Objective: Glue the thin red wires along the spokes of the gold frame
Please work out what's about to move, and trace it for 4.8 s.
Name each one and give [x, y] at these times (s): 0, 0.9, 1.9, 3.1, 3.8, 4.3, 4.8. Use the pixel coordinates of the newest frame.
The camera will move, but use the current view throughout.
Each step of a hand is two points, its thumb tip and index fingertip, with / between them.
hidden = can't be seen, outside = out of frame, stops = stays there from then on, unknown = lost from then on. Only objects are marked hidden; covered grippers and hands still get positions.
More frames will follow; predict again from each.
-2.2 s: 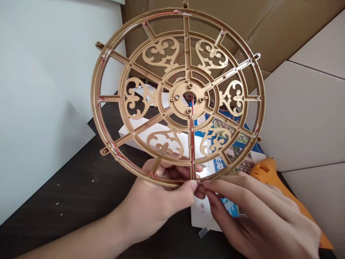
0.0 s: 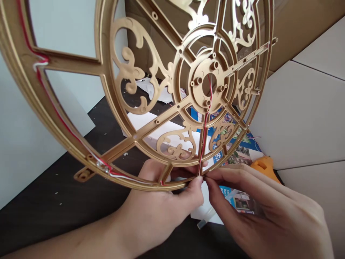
gold ornate wheel frame with red wires: [209, 84] [210, 85] [219, 82] [203, 85] [194, 91] [193, 99] [192, 107]
left hand: [201, 176]/[209, 171] [200, 175]/[206, 174] [198, 176]/[211, 179] [204, 175]/[209, 166] [208, 167]/[223, 150] [211, 167]/[224, 156] [214, 165]/[225, 159]
right hand: [217, 180]/[214, 181] [212, 179]/[215, 190] [210, 176]/[210, 184] [213, 176]/[212, 182] [222, 174]/[215, 175] [219, 179]/[211, 178] [215, 182]/[210, 181]

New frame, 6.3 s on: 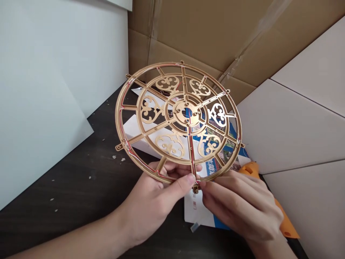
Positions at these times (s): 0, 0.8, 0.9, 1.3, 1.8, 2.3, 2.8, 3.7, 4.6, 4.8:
gold ornate wheel frame with red wires: [187, 113] [189, 110] [189, 109] [191, 111] [194, 102] [197, 102] [196, 104] [198, 105] [200, 114] [198, 116]
left hand: [205, 172]/[213, 167] [208, 180]/[220, 171] [209, 183]/[221, 173] [202, 180]/[220, 177] [199, 182]/[215, 170] [199, 177]/[211, 167] [201, 179]/[212, 167] [198, 177]/[208, 167] [197, 177]/[211, 172] [196, 178]/[212, 173]
right hand: [205, 182]/[201, 185] [208, 196]/[203, 190] [211, 198]/[204, 190] [207, 197]/[199, 190] [204, 184]/[203, 183] [202, 182]/[200, 185] [202, 180]/[201, 187] [199, 177]/[199, 182] [198, 182]/[207, 179] [198, 182]/[209, 182]

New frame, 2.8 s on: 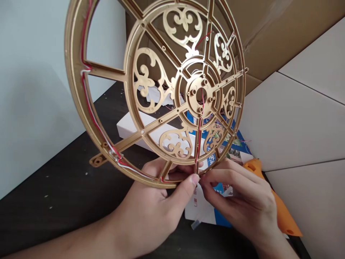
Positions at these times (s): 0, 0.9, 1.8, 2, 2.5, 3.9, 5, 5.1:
gold ornate wheel frame with red wires: [201, 96] [203, 98] [204, 107] [203, 110] [205, 112] [201, 113] [200, 113] [206, 106]
left hand: [205, 177]/[218, 165] [201, 175]/[213, 164] [201, 175]/[216, 169] [200, 175]/[217, 171] [199, 178]/[217, 176] [199, 177]/[214, 178] [192, 185]/[203, 186] [191, 184]/[200, 185]
right hand: [205, 177]/[205, 185] [202, 175]/[202, 180] [201, 180]/[211, 177] [201, 180]/[213, 180] [200, 183]/[218, 183] [206, 182]/[205, 187] [205, 181]/[204, 186] [205, 182]/[203, 183]

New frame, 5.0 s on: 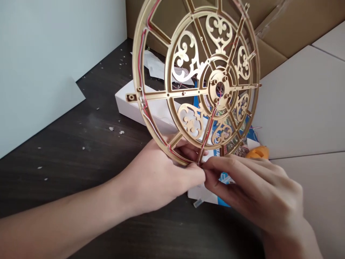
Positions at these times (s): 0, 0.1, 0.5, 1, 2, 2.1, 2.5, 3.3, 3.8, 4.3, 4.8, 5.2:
gold ornate wheel frame with red wires: [219, 89] [229, 81] [229, 74] [236, 65] [236, 60] [233, 64] [230, 68] [208, 41] [213, 40] [216, 48] [217, 58] [218, 61]
thin wooden stick: hidden hidden hidden hidden hidden hidden hidden hidden hidden [237, 161] [217, 160] [216, 158]
left hand: [198, 168]/[212, 169] [198, 167]/[210, 168] [200, 166]/[210, 163] [206, 175]/[221, 173] [217, 186]/[222, 165] [211, 180]/[219, 163] [197, 161]/[191, 163] [195, 139]/[195, 135] [198, 142]/[198, 134] [202, 152]/[200, 143] [199, 157]/[203, 145] [199, 160]/[201, 147]
right hand: [211, 165]/[210, 169] [211, 166]/[211, 166] [214, 168]/[209, 162] [221, 180]/[229, 191] [230, 179]/[227, 186] [235, 176]/[261, 202] [224, 181]/[209, 188] [259, 144]/[249, 133] [233, 127]/[228, 130] [239, 160]/[243, 156] [234, 168]/[229, 169] [232, 167]/[227, 171]

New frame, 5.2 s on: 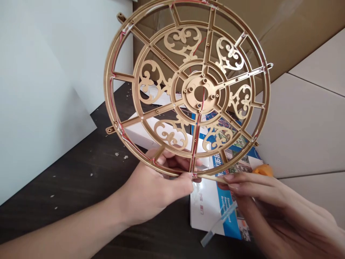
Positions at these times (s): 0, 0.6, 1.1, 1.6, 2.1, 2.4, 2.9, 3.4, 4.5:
gold ornate wheel frame with red wires: [201, 94] [201, 97] [202, 98] [199, 101] [198, 101] [199, 102] [198, 103] [195, 99] [203, 95]
thin wooden stick: [218, 179] [218, 180] [217, 179] [219, 182] [217, 185] [220, 186] [219, 185] [212, 177] hidden
left hand: [199, 182]/[198, 169] [201, 185]/[200, 169] [203, 185]/[199, 169] [205, 191]/[200, 171] [201, 182]/[196, 175] [200, 182]/[197, 172] [199, 182]/[197, 173] [202, 183]/[200, 170] [197, 177]/[201, 179]
right hand: [237, 190]/[230, 194] [232, 189]/[228, 191] [233, 182]/[231, 193] [232, 184]/[234, 196] [236, 203]/[230, 209] [242, 218]/[229, 208] [240, 223]/[226, 204] [222, 182]/[218, 181] [206, 177]/[208, 190]

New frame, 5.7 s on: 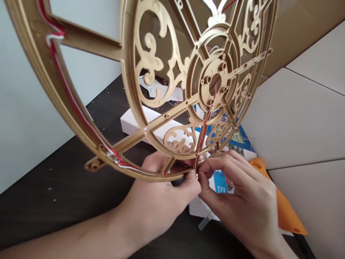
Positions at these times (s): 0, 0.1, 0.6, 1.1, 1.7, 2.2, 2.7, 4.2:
gold ornate wheel frame with red wires: [215, 83] [210, 84] [207, 82] [191, 88] [196, 105] [195, 100] [200, 90] [220, 102]
thin wooden stick: hidden hidden [212, 168] [213, 171] [215, 172] [217, 173] [211, 177] hidden
left hand: [195, 169]/[203, 168] [197, 169]/[202, 168] [198, 168]/[203, 165] [201, 165]/[199, 159] [210, 169]/[215, 165] [209, 172]/[208, 164] [210, 179]/[211, 169] [192, 181]/[196, 160]
right hand: [204, 168]/[204, 177] [205, 168]/[206, 178] [224, 167]/[226, 176] [215, 171]/[219, 174] [214, 172]/[208, 175] [211, 175]/[218, 176] [216, 171]/[215, 176] unknown

